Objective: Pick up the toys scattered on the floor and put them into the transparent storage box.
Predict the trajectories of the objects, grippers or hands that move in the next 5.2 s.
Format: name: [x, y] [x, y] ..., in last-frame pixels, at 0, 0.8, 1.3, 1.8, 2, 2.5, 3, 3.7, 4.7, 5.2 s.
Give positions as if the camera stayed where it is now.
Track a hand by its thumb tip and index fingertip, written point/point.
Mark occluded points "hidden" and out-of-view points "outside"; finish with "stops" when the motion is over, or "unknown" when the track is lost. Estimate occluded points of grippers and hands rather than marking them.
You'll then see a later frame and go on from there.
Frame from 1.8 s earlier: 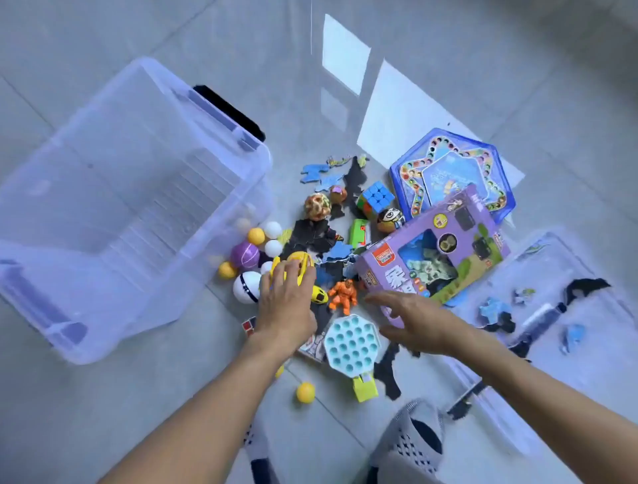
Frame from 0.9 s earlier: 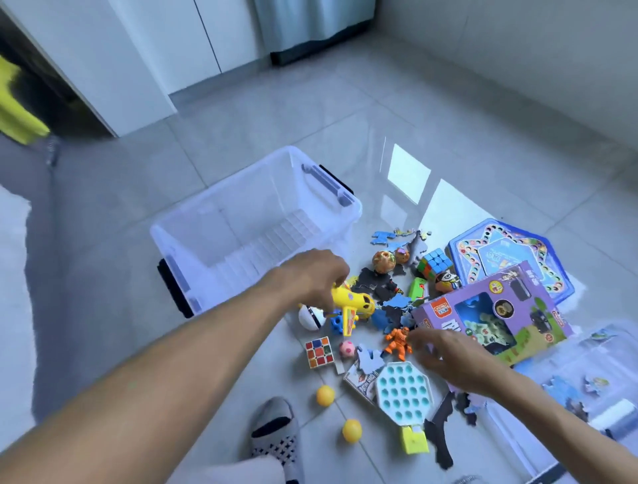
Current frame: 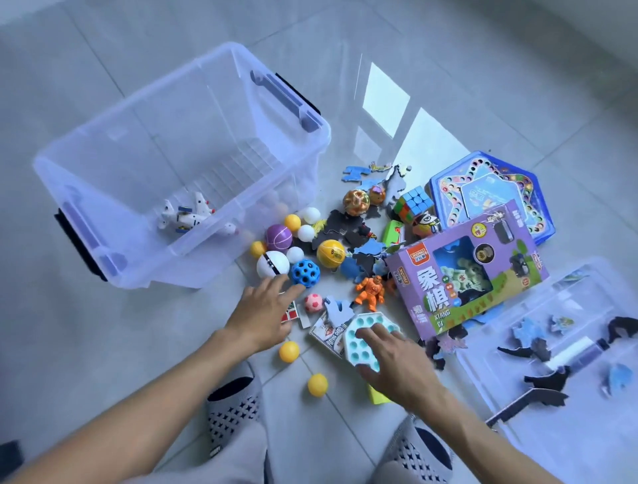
white-edged Rubik's cube: [289, 312] [185, 191] [196, 264] stops
lime green cube toy: [379, 394] [271, 172] [224, 167] stops
orange ping-pong ball: [289, 351] [289, 351] [290, 347] [204, 238] [161, 185] hidden hidden hidden hidden hidden
orange ping-pong ball: [317, 384] [317, 384] [310, 395] [295, 245] [246, 145] [264, 171] [264, 171] [264, 171] [264, 171] hidden
blue ball with holes: [304, 272] [304, 272] [304, 272] [304, 272] [304, 272] [304, 272] [288, 276] [218, 208] stops
mint octagonal pop-it toy: [367, 339] [367, 339] [367, 339] [367, 339] [367, 339] [370, 345] [365, 231] [244, 160] stops
large yellow patterned ball: [331, 253] [331, 253] [331, 253] [331, 253] [331, 253] [331, 253] [331, 253] [326, 253] [235, 180] [235, 180]
white ball with black stripe: [272, 265] [272, 265] [272, 265] [272, 265] [272, 265] [272, 265] [272, 265] [272, 265] [272, 276] [184, 178]
small pink ball: [313, 301] [313, 301] [313, 301] [313, 301] [313, 301] [313, 301] [313, 301] [313, 301] [313, 301] [307, 253]
left hand: [289, 318]/[300, 286] [182, 201]/[158, 164] [272, 368]/[291, 352] [216, 239]/[200, 218] [186, 194]/[152, 151] [294, 294]/[317, 270] [300, 291]/[281, 264] [230, 247]/[234, 212] [266, 293]/[277, 260] [201, 197]/[170, 147]
right hand: [362, 371]/[362, 341] [261, 181]/[275, 166] [324, 420]/[307, 407] [275, 258]/[274, 228] [271, 181]/[278, 132] [368, 365]/[381, 311] [377, 232]/[382, 239] [337, 266]/[316, 241] [320, 333]/[303, 299] [290, 260]/[293, 245]

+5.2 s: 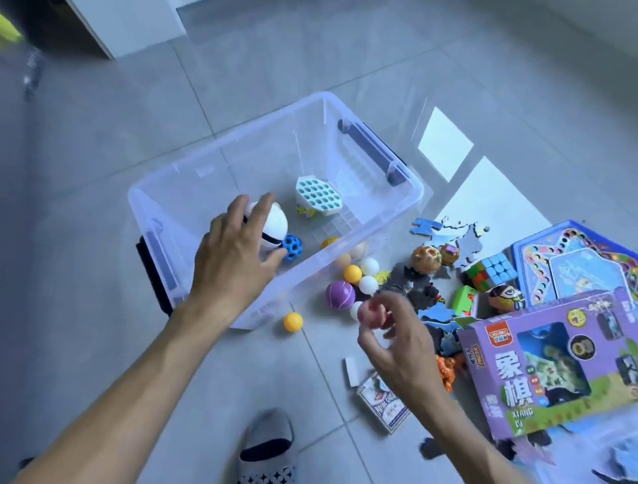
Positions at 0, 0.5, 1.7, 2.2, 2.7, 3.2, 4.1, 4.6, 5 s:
small pink ball: [373, 314] [315, 232] hidden hidden hidden hidden hidden hidden hidden
orange ping-pong ball: [293, 321] [270, 340] [253, 286] stops
small white block: [353, 371] [353, 371] [350, 369] [338, 344] hidden hidden hidden hidden hidden
narrow black puzzle piece: hidden [481, 475] [481, 475] [439, 411] [332, 221] hidden hidden hidden hidden
light blue puzzle piece: [394, 378] [394, 378] [394, 378] [394, 378] [394, 378] [398, 372] [249, 236] [240, 246] [240, 246]
orange action figure: [446, 370] [446, 370] [446, 370] [446, 370] [446, 370] [434, 391] [380, 258] [342, 210] [342, 210]
playing card box: [385, 402] [385, 402] [385, 402] [385, 402] [385, 402] [385, 402] [385, 402] [385, 411] [301, 255]
slim blue puzzle piece: hidden hidden hidden hidden hidden hidden [409, 385] [398, 375] [396, 342]
left hand: [283, 247]/[264, 195] [267, 361]/[285, 326] [331, 376]/[360, 356] [336, 354]/[332, 348] [315, 305]/[323, 292] [396, 374]/[389, 345] [270, 261]/[261, 233] [355, 405]/[379, 392] [313, 285]/[287, 241]
right hand: [364, 328]/[371, 313] [441, 370]/[434, 352] [478, 438]/[456, 413] [430, 426]/[457, 434] [413, 261]/[416, 246] [439, 407]/[445, 382] [386, 249]/[385, 252] [421, 385]/[406, 370] [407, 360]/[411, 364]

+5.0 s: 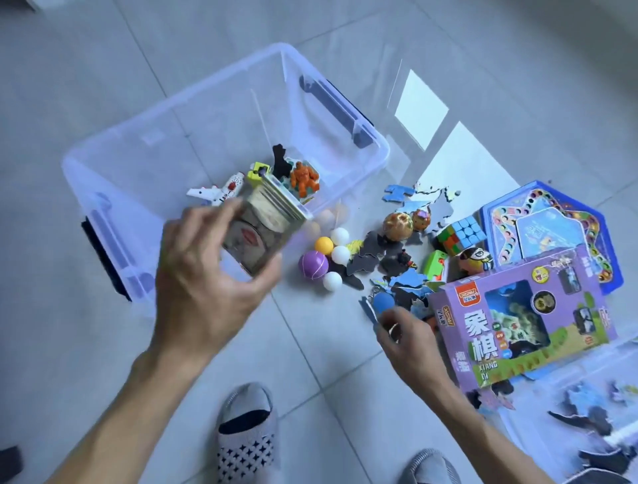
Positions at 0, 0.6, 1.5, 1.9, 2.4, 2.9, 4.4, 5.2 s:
playing card box: [264, 226] [217, 242] [217, 242] [217, 242] [217, 242] [217, 242] hidden hidden
slim blue puzzle piece: [370, 310] [283, 215] [283, 215] [283, 215] [283, 215] [283, 215] hidden hidden
purple mini basketball: [313, 264] [317, 258] [265, 255] stops
round blue toy: [383, 302] [383, 301] [277, 211] hidden hidden hidden hidden hidden
white ping-pong ball: [332, 281] [332, 281] [332, 281] [316, 210] [301, 146] [293, 150] hidden hidden
orange ping-pong ball: [324, 245] [324, 245] [324, 245] [335, 242] [251, 228] [207, 235] stops
white ping-pong ball: [340, 237] [340, 237] [340, 237] [340, 237] [340, 237] [284, 270] hidden hidden
white ping-pong ball: [341, 254] [341, 254] [341, 254] [341, 254] [341, 254] [323, 252] hidden hidden
left hand: [275, 256]/[244, 210] [312, 283]/[328, 248] [293, 277]/[300, 256] [321, 260]/[341, 232] [268, 237]/[245, 216] [290, 298]/[303, 265] [328, 322]/[342, 283] [478, 413]/[508, 416]
right hand: [381, 326]/[384, 330] [390, 305]/[378, 283] [340, 264]/[339, 251] [374, 366]/[359, 345] [335, 175]/[355, 120] [344, 277]/[327, 247] outside/[520, 471] outside

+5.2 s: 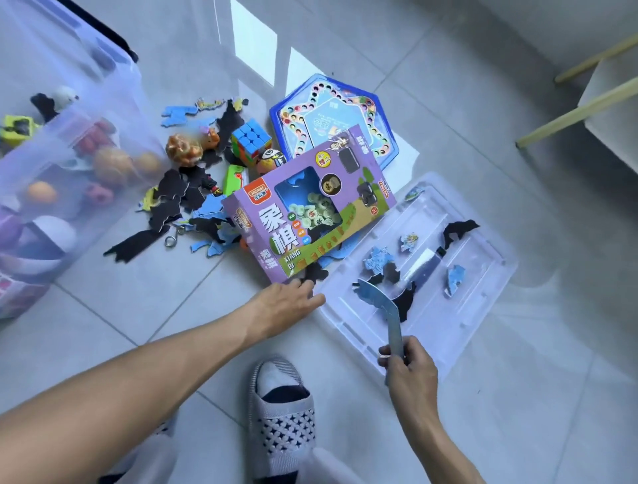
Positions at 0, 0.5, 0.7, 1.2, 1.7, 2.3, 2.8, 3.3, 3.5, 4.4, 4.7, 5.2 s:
long curved blue-black puzzle piece: [389, 314] [393, 285] [405, 291] [242, 171] [45, 167] stops
broad black puzzle piece: [405, 301] [386, 315] [390, 328] [173, 304] hidden hidden hidden hidden hidden hidden hidden hidden
small black puzzle piece: [297, 310] [296, 311] [295, 313] [31, 237] hidden hidden hidden hidden hidden hidden hidden hidden
tapered black puzzle piece: [133, 245] [133, 245] [133, 245] [133, 245] [133, 245] [139, 249] [146, 251] [161, 237] [133, 252] hidden hidden hidden
jagged black puzzle piece: [315, 271] [315, 271] [315, 271] [315, 271] [315, 271] [301, 311] [283, 331] [265, 281] [228, 216] hidden hidden hidden
metal key ring: [171, 239] [171, 239] [171, 239] [171, 239] [171, 239] [171, 239] [171, 239] [171, 239] [171, 239] [171, 239] [178, 268] [101, 231]
purple chess game box: [310, 205] [310, 205] [310, 205] [310, 205] [310, 205] [310, 205] [310, 205] [310, 205] [310, 205] [294, 220] [316, 225] [316, 235]
left hand: [293, 302]/[315, 293] [286, 328]/[291, 302] [287, 316]/[296, 292] [49, 232]/[67, 218] outside [159, 252]/[148, 224] [137, 250]/[145, 259] [160, 239]/[147, 247] [132, 248]/[122, 267] [52, 299]/[72, 275] [166, 273]/[170, 254] [103, 238]/[100, 236]
right hand: [397, 363]/[385, 355] [385, 307]/[404, 312] [387, 320]/[394, 324] [146, 245]/[140, 242] [211, 242]/[208, 235] [309, 308]/[294, 294] [288, 332]/[278, 316] [231, 275]/[229, 272] [122, 171]/[121, 177] [194, 264]/[190, 249] [256, 262]/[247, 246] [213, 258]/[222, 234]

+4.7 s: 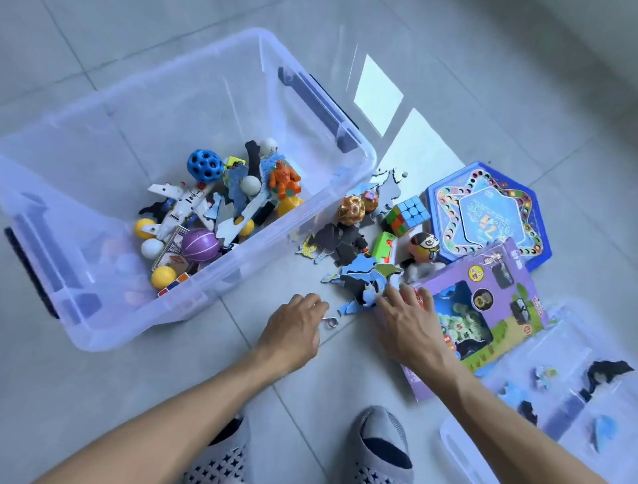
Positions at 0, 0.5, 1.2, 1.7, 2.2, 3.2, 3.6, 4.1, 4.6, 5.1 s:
metal key ring: [330, 322] [321, 294] hidden hidden hidden hidden hidden hidden hidden hidden
purple chess game box: [464, 317] [471, 337] stops
small blue puzzle piece: hidden hidden [349, 302] [349, 302] [335, 294] [340, 302] [324, 315] [258, 190] hidden hidden
forked blue puzzle piece: hidden hidden hidden hidden hidden [355, 315] [345, 305] [348, 193] [264, 205] [264, 205]
thin blue puzzle piece: hidden hidden hidden hidden hidden hidden hidden [308, 349] [322, 339] [293, 379]
green puzzle piece: hidden hidden [392, 279] [392, 279] [392, 279] [392, 279] [392, 279] [392, 279] [384, 296] [383, 296]
left hand: [320, 325]/[324, 306] [322, 302]/[321, 301] [260, 297]/[269, 285] [333, 283]/[332, 261] [325, 296]/[324, 290] [340, 315]/[340, 314] [327, 323]/[322, 310] [285, 202]/[272, 204] [319, 344]/[319, 328] [302, 380]/[292, 357]
right hand: [393, 334]/[387, 315] [353, 317]/[367, 297] [358, 152]/[346, 154] [359, 306]/[359, 276] [361, 302]/[366, 285] [358, 255]/[362, 264] [345, 323]/[358, 316] [366, 212]/[371, 219] [384, 294]/[396, 298] [378, 307]/[383, 306]

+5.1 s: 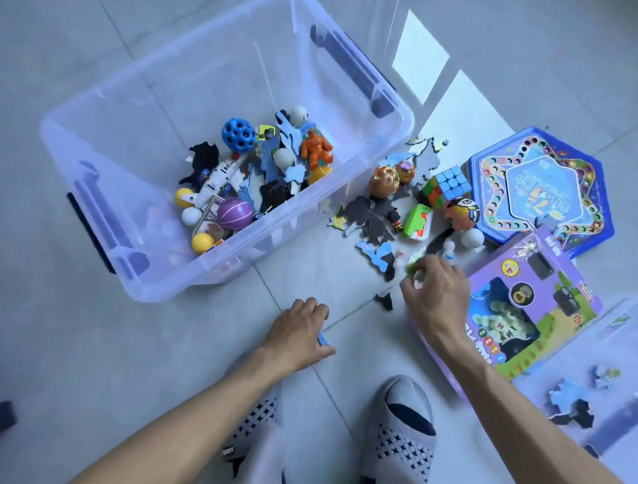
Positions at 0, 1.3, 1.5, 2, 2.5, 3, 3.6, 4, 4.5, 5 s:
green puzzle piece: [417, 267] [278, 143] [278, 143] [278, 143] [278, 143] [278, 143] [278, 143] hidden hidden hidden
tiny black puzzle piece: [384, 300] [391, 214] [360, 138] hidden hidden hidden hidden hidden hidden hidden
blue and black puzzle pieces: [378, 256] [378, 256] [378, 256] [380, 273] [377, 272] [373, 286] hidden hidden hidden hidden
small white figurine: [449, 248] [449, 248] [449, 248] [449, 248] [451, 244] [442, 256] [327, 136] hidden hidden hidden
brown and orange patterned ball: [385, 181] [385, 181] [385, 181] [385, 181] [385, 181] [385, 181] [385, 181] [385, 181] [387, 175] [251, 162]
left hand: [331, 342]/[322, 320] [324, 259]/[335, 250] [353, 299]/[363, 291] [363, 270]/[379, 259] [366, 280]/[369, 273] [369, 280]/[371, 267] [279, 172]/[222, 87] [319, 200]/[336, 157] [315, 161]/[312, 136] [343, 248]/[345, 224]
right hand: [411, 278]/[416, 277] [385, 219]/[387, 217] [410, 168]/[413, 165] [417, 273]/[416, 262] [460, 240]/[465, 249] [453, 243]/[451, 258] [391, 83]/[369, 105] [398, 235]/[395, 219] [382, 172]/[396, 152] [400, 171]/[399, 159]

